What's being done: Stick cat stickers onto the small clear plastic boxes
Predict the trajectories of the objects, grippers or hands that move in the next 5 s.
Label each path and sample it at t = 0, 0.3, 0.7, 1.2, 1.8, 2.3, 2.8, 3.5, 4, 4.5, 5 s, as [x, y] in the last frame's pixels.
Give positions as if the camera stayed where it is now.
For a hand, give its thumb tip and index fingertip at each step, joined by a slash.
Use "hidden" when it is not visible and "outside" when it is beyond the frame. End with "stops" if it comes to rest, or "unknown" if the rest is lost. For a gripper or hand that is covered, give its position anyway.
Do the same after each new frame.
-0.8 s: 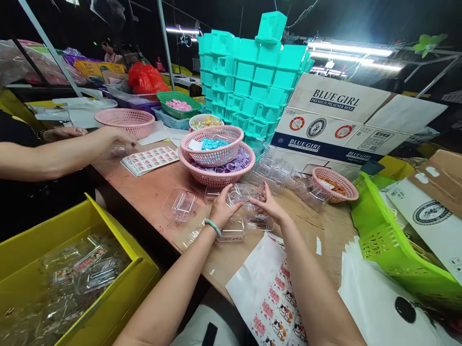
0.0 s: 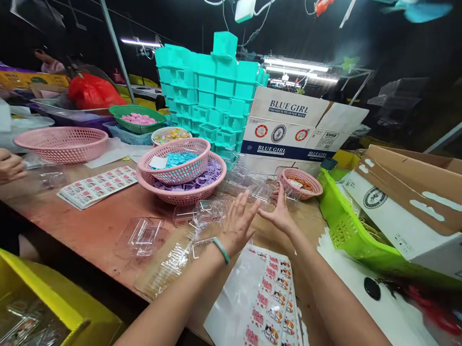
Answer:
clear plastic box: [258, 192] [278, 217] [262, 244] [270, 291] [264, 289] [265, 292] [274, 287] [173, 306] [186, 298] hidden outside
clear plastic box: hidden [298, 221] [287, 237] [295, 247] stops
left hand: [251, 226]/[259, 202] [281, 235]/[275, 208] [255, 249]/[249, 233] [256, 274]/[260, 270] [253, 274]/[259, 270] [266, 295]/[261, 272] [270, 304]/[264, 276] [184, 259]/[183, 241] [187, 277]/[189, 255] unknown
right hand: [257, 208]/[280, 183] [283, 243]/[307, 206] [287, 250]/[313, 223] [287, 295]/[286, 297] [273, 299]/[276, 312] [270, 294]/[276, 311] [280, 293]/[292, 269] [244, 248]/[241, 247] [208, 268]/[212, 264] unknown

